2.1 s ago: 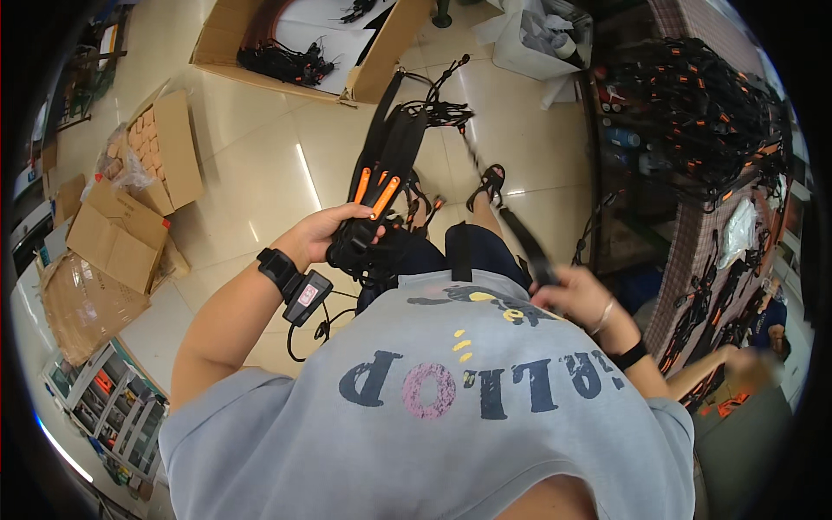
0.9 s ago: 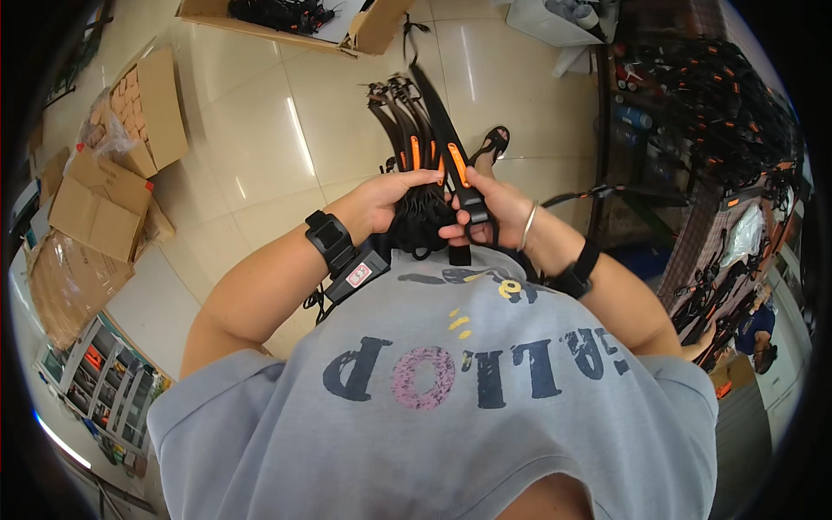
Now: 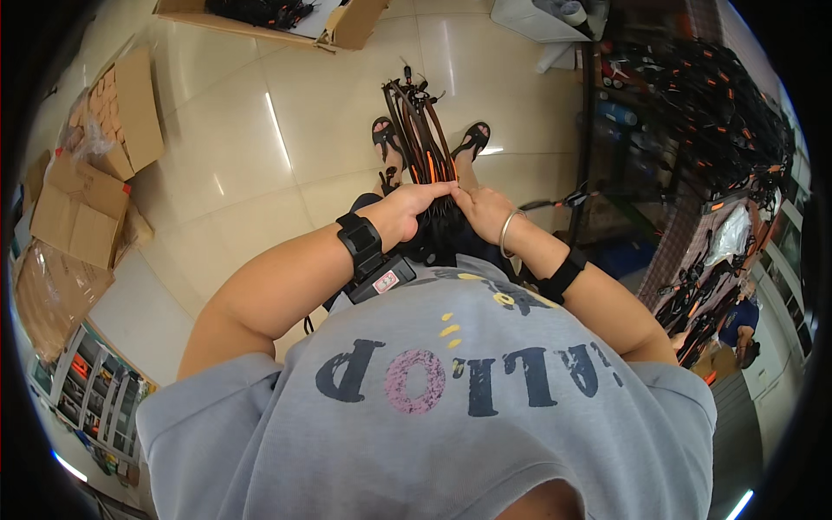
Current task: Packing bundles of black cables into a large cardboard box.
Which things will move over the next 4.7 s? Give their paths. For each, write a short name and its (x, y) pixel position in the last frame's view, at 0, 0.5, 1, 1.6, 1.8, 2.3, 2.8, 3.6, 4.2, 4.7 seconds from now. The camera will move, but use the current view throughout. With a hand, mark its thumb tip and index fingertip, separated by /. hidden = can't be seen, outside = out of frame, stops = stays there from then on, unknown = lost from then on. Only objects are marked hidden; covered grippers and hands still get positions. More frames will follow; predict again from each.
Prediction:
bundle of black corded straps with orange tags: (426, 156) (417, 155) (413, 154) (392, 193) (403, 225) (517, 262) (623, 253) (563, 310) (500, 264) (208, 103)
left hand: (451, 177)/(458, 189) (416, 170)/(432, 178) (433, 187)/(436, 195) (405, 219)/(407, 240) (443, 226)/(433, 244) (620, 300)/(501, 227) (554, 409)/(542, 231) (539, 392)/(502, 322) (443, 400)/(418, 320) (99, 239)/(132, 173)
right hand: (448, 194)/(466, 203) (430, 200)/(450, 198) (414, 228)/(436, 200) (408, 221)/(360, 198) (413, 230)/(371, 218) (509, 215)/(516, 190) (606, 265)/(642, 129) (589, 337)/(540, 274) (588, 253)/(541, 205) (430, 53)/(395, 66)

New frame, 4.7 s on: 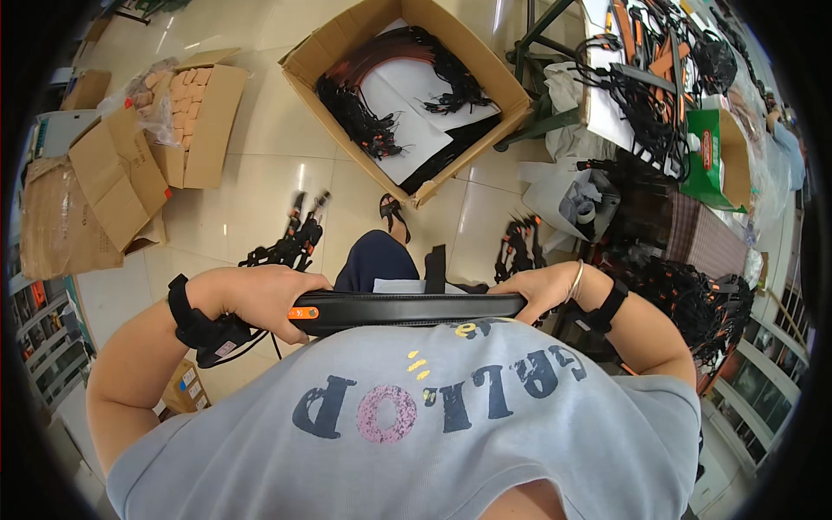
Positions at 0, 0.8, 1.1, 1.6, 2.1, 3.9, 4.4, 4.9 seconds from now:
bundle of black corded straps with orange tags: (410, 308) (388, 53) (420, 26) (413, 26) (384, 25) (392, 80) (395, 68) (391, 73)
left hand: (299, 342)/(322, 303) (254, 84)/(281, 63) (335, 27)/(351, 28) (339, 37)/(362, 30) (320, 30)/(339, 10) (377, 107)/(363, 82) (379, 92)/(366, 76) (398, 113)/(399, 107)
right hand: (511, 336)/(486, 314) (504, 79)/(478, 61) (508, 50)/(491, 50) (490, 29)/(485, 34) (448, 35)/(437, 23) (424, 85)/(421, 71) (419, 74)/(422, 59) (434, 98)/(438, 100)

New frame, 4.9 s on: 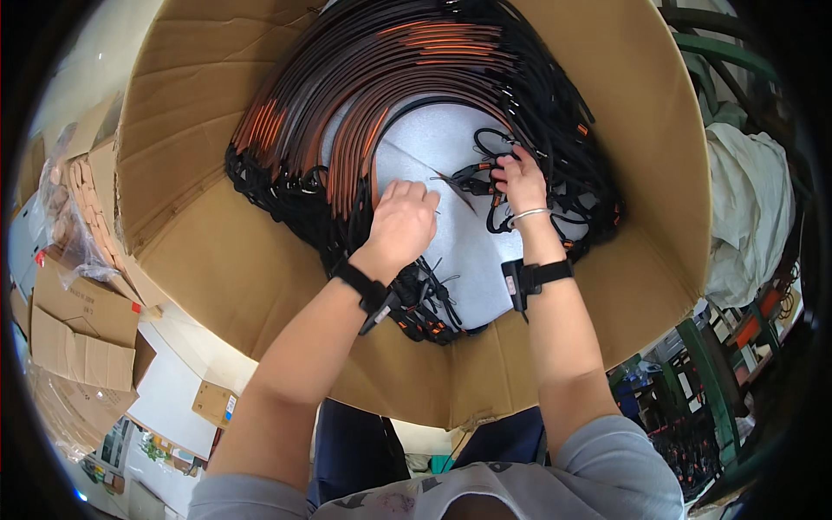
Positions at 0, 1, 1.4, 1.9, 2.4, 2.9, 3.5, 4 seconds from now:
bundle of black corded straps with orange tags: (397, 88) (394, 90) (396, 93) (398, 88) (389, 108) (400, 105) stops
left hand: (426, 218)/(428, 199) (390, 199)/(390, 193) (355, 236)/(314, 223) (389, 227)/(370, 215) (313, 241)/(313, 206) (389, 202)/(387, 200) (357, 171)/(345, 153) (364, 186)/(356, 178)
right hand: (502, 158)/(507, 150) (480, 147)/(485, 144) (399, 204)/(413, 186) (387, 207)/(413, 183) (335, 217)/(357, 200) (476, 163)/(476, 153) (495, 105)/(483, 110) (451, 125)/(459, 123)

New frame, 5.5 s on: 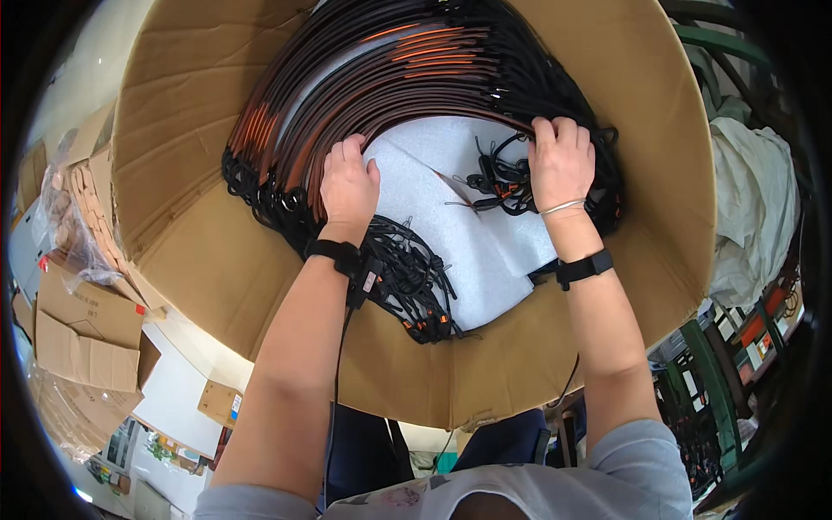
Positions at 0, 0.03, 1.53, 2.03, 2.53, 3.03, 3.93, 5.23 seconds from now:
bundle of black corded straps with orange tags: (403, 103) (403, 103) (398, 107) (384, 102) (398, 100) (394, 104) (401, 101) (391, 108)
left hand: (374, 163)/(365, 139) (372, 165)/(362, 141) (362, 176)/(310, 134) (351, 178)/(304, 135) (424, 240)/(423, 198) (401, 267)/(419, 246) (410, 296)/(410, 288) (380, 238)/(362, 212)
right hand: (536, 143)/(535, 129) (535, 143)/(534, 131) (492, 148)/(498, 116) (504, 150)/(501, 144) (478, 232)/(482, 226) (562, 210)/(596, 186) (549, 212)/(548, 201) (498, 156)/(494, 147)

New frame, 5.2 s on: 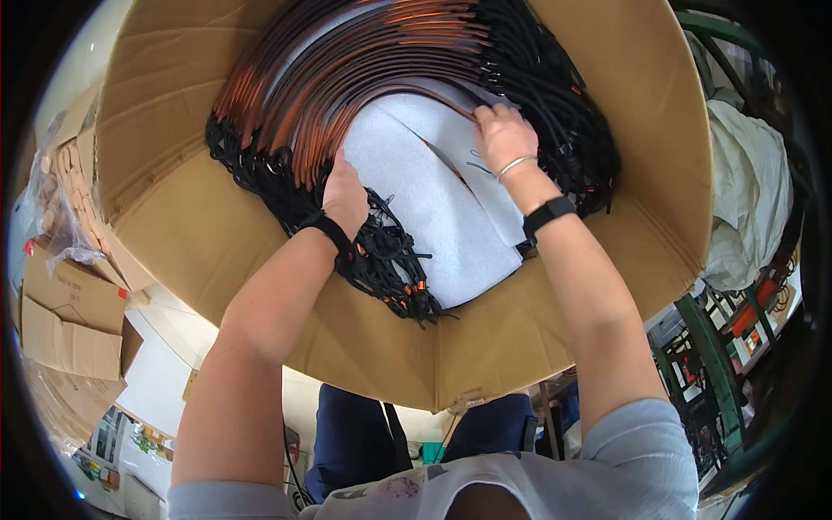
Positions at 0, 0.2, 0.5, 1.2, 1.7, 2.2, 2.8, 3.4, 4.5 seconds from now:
bundle of black corded straps with orange tags: (380, 73) (386, 72) (396, 68) (409, 64) (409, 64) (409, 64) (409, 64) (404, 64) (392, 65)
left hand: (364, 208)/(346, 182) (363, 207)/(347, 181) (362, 201)/(353, 181) (308, 303)/(304, 264) (264, 400)/(260, 368) (222, 429)/(216, 397) (170, 8)/outside (161, 16)/outside (155, 17)/outside
right hand: (487, 125)/(483, 117) (485, 114)/(481, 96) (478, 122)/(480, 109) (497, 354)/(509, 320) (381, 476)/(395, 452) (363, 472)/(379, 453) (254, 262)/(278, 233) (404, 141)/(412, 104) (385, 127)/(391, 103)

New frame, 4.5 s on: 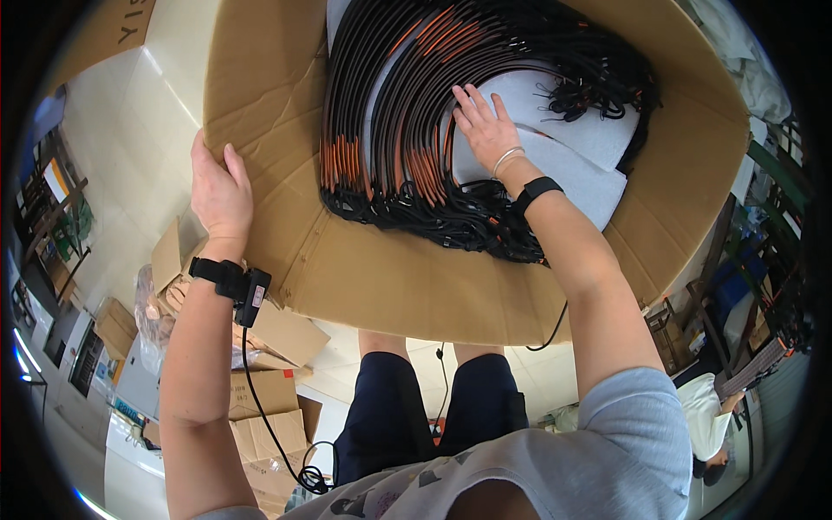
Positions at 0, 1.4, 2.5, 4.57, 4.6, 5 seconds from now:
bundle of black corded straps with orange tags: (449, 84) (449, 73) (432, 86) (409, 87) (408, 87) (403, 92)
left hand: (230, 147)/(205, 130) (228, 151)/(205, 134) (234, 150)/(210, 129) (241, 150)/(219, 124) stops
right hand: (469, 130)/(460, 110) (449, 122)/(443, 106) (450, 111)/(441, 92) (417, 86)/(413, 69) (416, 87)/(412, 70) (410, 85)/(408, 64)

